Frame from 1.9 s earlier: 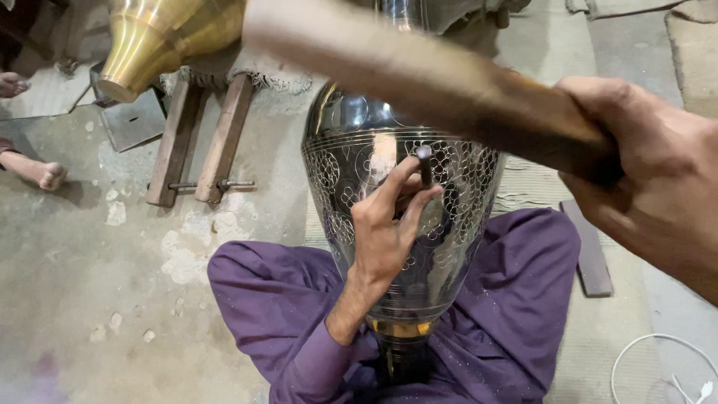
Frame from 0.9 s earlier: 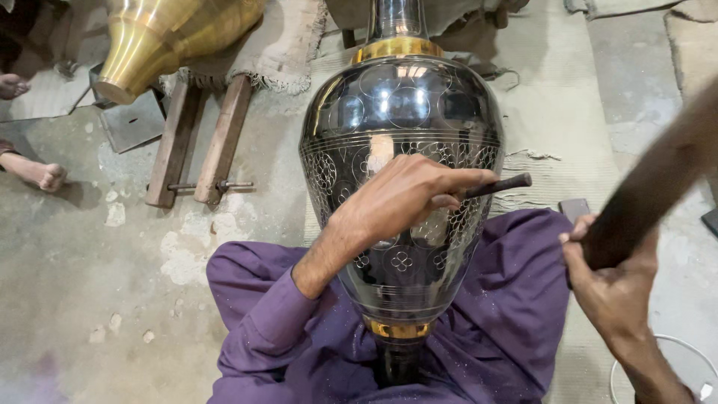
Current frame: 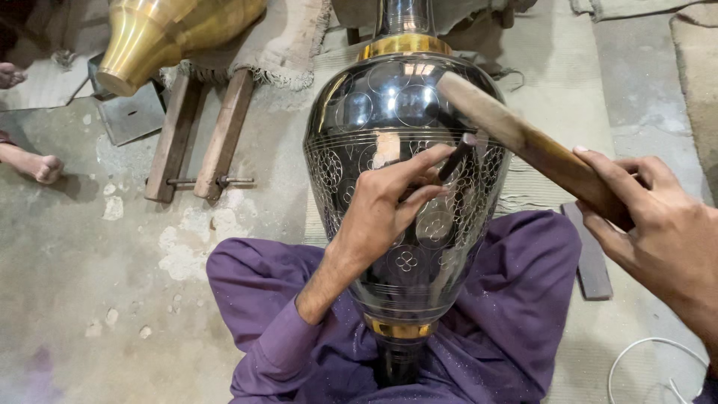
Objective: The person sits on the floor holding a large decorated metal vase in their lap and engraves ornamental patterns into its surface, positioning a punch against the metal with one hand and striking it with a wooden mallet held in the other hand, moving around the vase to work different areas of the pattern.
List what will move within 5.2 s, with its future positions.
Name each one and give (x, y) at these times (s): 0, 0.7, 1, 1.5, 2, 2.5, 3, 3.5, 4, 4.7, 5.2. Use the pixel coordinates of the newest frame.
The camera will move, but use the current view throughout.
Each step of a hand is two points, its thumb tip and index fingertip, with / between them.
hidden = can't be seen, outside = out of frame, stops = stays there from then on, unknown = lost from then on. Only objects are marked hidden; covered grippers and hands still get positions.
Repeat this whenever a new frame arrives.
flat wooden mallet stick: (533, 146) (483, 116) (461, 99) (382, 209) (461, 122) (646, 104) (654, 197) (600, 177) (541, 162) (657, 96) (526, 146)
dark metal engraving punch: (451, 162) (437, 168) (425, 178) (424, 181) (424, 185) (470, 179) (497, 202) (448, 161) (460, 173) stops
left hand: (440, 192)/(448, 143) (436, 194)/(431, 148) (432, 197)/(423, 163) (419, 224)/(410, 209) (431, 201)/(421, 167) (456, 204)/(474, 161) (464, 216)/(510, 187) (442, 196)/(449, 136) (447, 199)/(464, 153) (447, 203)/(456, 152) (451, 202)/(462, 156)
right hand: (588, 215)/(588, 154) (597, 154)/(566, 85) (579, 167)/(552, 90) (540, 203)/(486, 155) (581, 174)/(550, 109) (597, 202)/(615, 153) (569, 254)/(592, 235) (575, 244)/(610, 208) (609, 222)/(588, 155) (638, 183)/(616, 110) (646, 185)/(604, 118)

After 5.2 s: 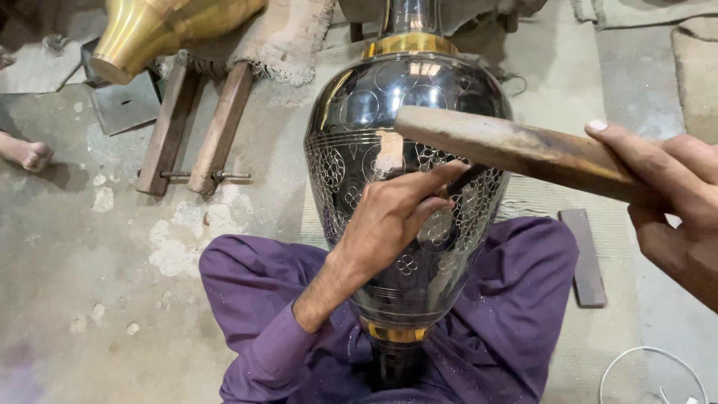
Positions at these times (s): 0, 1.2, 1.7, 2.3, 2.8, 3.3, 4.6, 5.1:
flat wooden mallet stick: (527, 151) (434, 177) (441, 173) (523, 154) (667, 266) (573, 185) (662, 131) (540, 163)
dark metal engraving punch: (462, 181) (410, 206) (415, 203) (463, 190) (494, 216) (454, 174) (461, 185) (460, 190)
left hand: (451, 205)/(464, 160) (424, 210)/(411, 192) (430, 209)/(414, 188) (449, 214)/(464, 171) (461, 224)/(503, 200) (442, 203)/(458, 154) (446, 210)/(460, 164) (448, 212)/(465, 167)
right hand: (645, 195)/(607, 126) (548, 212)/(503, 147) (556, 206)/(516, 145) (610, 206)/(598, 138) (576, 268)/(618, 239) (578, 259)/(609, 202) (594, 183)/(599, 163) (632, 200)/(619, 143)

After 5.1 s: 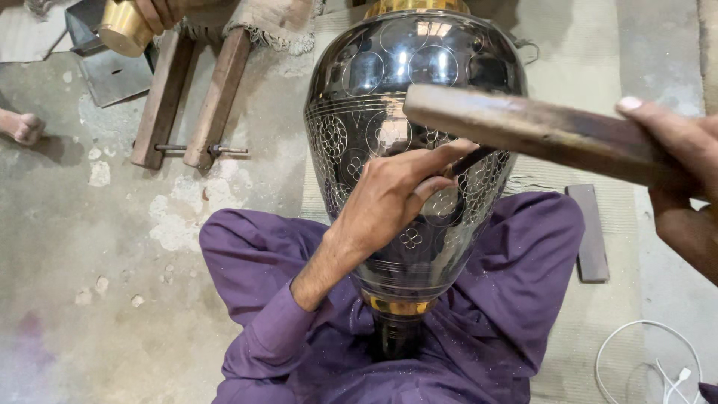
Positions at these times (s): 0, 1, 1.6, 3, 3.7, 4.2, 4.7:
flat wooden mallet stick: (550, 135) (464, 142) (435, 163) (564, 220) (551, 159) (551, 150) (530, 138)
dark metal engraving punch: (466, 163) (421, 177) hidden (495, 212) (473, 159) (472, 166) (467, 166)
left hand: (452, 186)/(472, 138) (429, 189)/(412, 164) (422, 193)/(409, 178) (466, 196)/(512, 194) (454, 183)/(479, 142) (454, 190)/(480, 146) (449, 191)/(469, 151)
right hand: (643, 174)/(635, 112) (609, 165)/(556, 100) (583, 163)/(528, 113) (548, 265)/(580, 246) (566, 240)/(592, 176) (632, 218)/(635, 151) (614, 208)/(601, 133)

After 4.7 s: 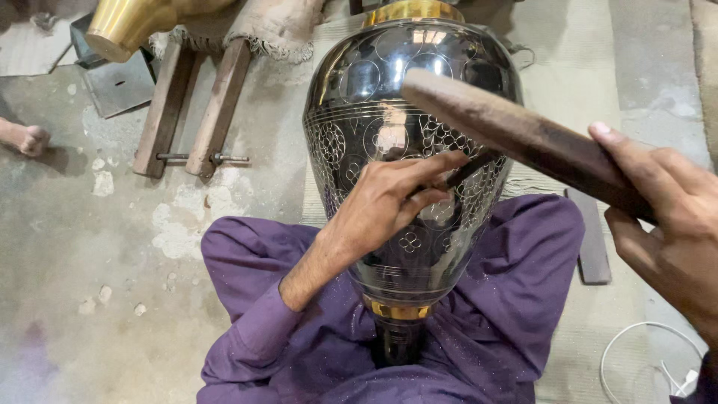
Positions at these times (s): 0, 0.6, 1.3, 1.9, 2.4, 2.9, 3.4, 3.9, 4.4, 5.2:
flat wooden mallet stick: (527, 140) (628, 100) (550, 98) (470, 86) (364, 144) (377, 132) (569, 93) (674, 177) (645, 275) (541, 178)
dark metal engraving punch: (466, 169) (471, 170) (458, 166) (420, 173) (407, 192) (406, 191) (447, 177) (483, 190) (495, 225) (463, 168)
left hand: (448, 195)/(466, 154) (448, 194)/(470, 151) (441, 193)/(451, 145) (427, 193)/(414, 157) (418, 199)/(402, 182) (419, 202)/(397, 175) (441, 202)/(446, 160) (450, 207)/(488, 171) (451, 206)/(493, 205) (440, 196)/(463, 150)
right hand: (613, 209)/(597, 135) (615, 189)/(642, 136) (621, 182)/(625, 101) (594, 177)/(562, 95) (539, 195)/(498, 111) (549, 187)/(506, 100) (603, 185)/(603, 114) (584, 229)/(626, 194) (553, 271)/(587, 263) (559, 244)/(584, 191)

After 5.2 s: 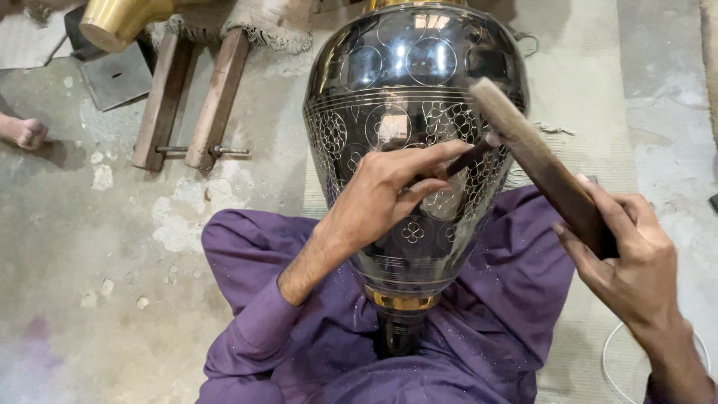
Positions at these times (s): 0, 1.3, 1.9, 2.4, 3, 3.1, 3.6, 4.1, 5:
flat wooden mallet stick: (544, 168) (529, 136) (543, 68) (544, 123) (513, 216) (528, 218) (559, 256) (563, 189) (513, 129)
dark metal engraving punch: (466, 158) (449, 166) (432, 162) (449, 165) (494, 211) (497, 217) (493, 233) (445, 171) (447, 170)
left hand: (443, 187)/(466, 140) (439, 190)/(448, 145) (430, 189)/(426, 149) (440, 189)/(445, 143) (453, 211)/(500, 199) (456, 213)/(508, 202) (468, 215)/(505, 218) (436, 194)/(445, 150) (438, 199)/(441, 156)
right hand: (561, 235)/(587, 180) (636, 176)/(604, 110) (606, 162)/(594, 81) (611, 202)/(614, 129) (514, 269)/(531, 250) (515, 265)/(536, 251) (516, 274)/(537, 271) (527, 271)/(552, 241) (608, 190)/(613, 133)

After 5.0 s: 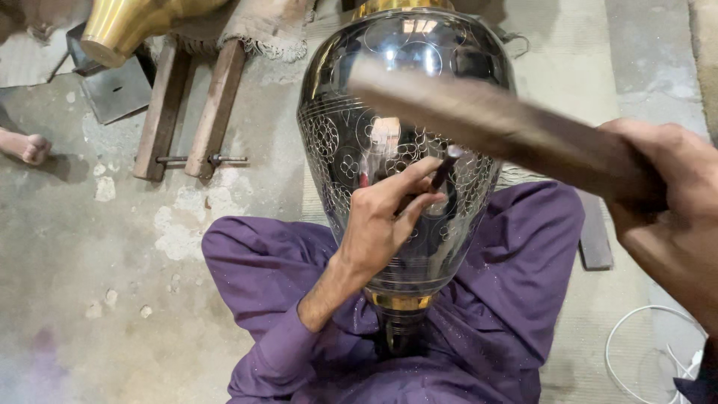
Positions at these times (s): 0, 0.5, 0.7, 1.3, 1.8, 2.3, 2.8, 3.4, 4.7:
flat wooden mallet stick: (505, 129) (655, 170) (572, 192) (596, 186) (525, 135) (465, 144) (444, 156) (473, 151) (578, 227)
dark metal engraving punch: (442, 172) (483, 193) (491, 203) (446, 180) (434, 173) (423, 177) (412, 186) (422, 179) (491, 219)
left hand: (435, 200)/(436, 158) (455, 212)/(487, 179) (454, 215)/(494, 191) (433, 198)/(447, 155) (432, 200)/(430, 155) (422, 195)/(414, 157) (422, 199)/(410, 171) (425, 195)/(421, 156) (453, 202)/(501, 201)
right hand: (602, 185)/(603, 129) (580, 225)/(616, 200) (574, 240)/(598, 228) (549, 251)/(574, 232) (596, 195)/(596, 134) (586, 171)/(545, 93) (560, 187)/(527, 108) (581, 203)/(555, 125) (521, 263)/(547, 263)

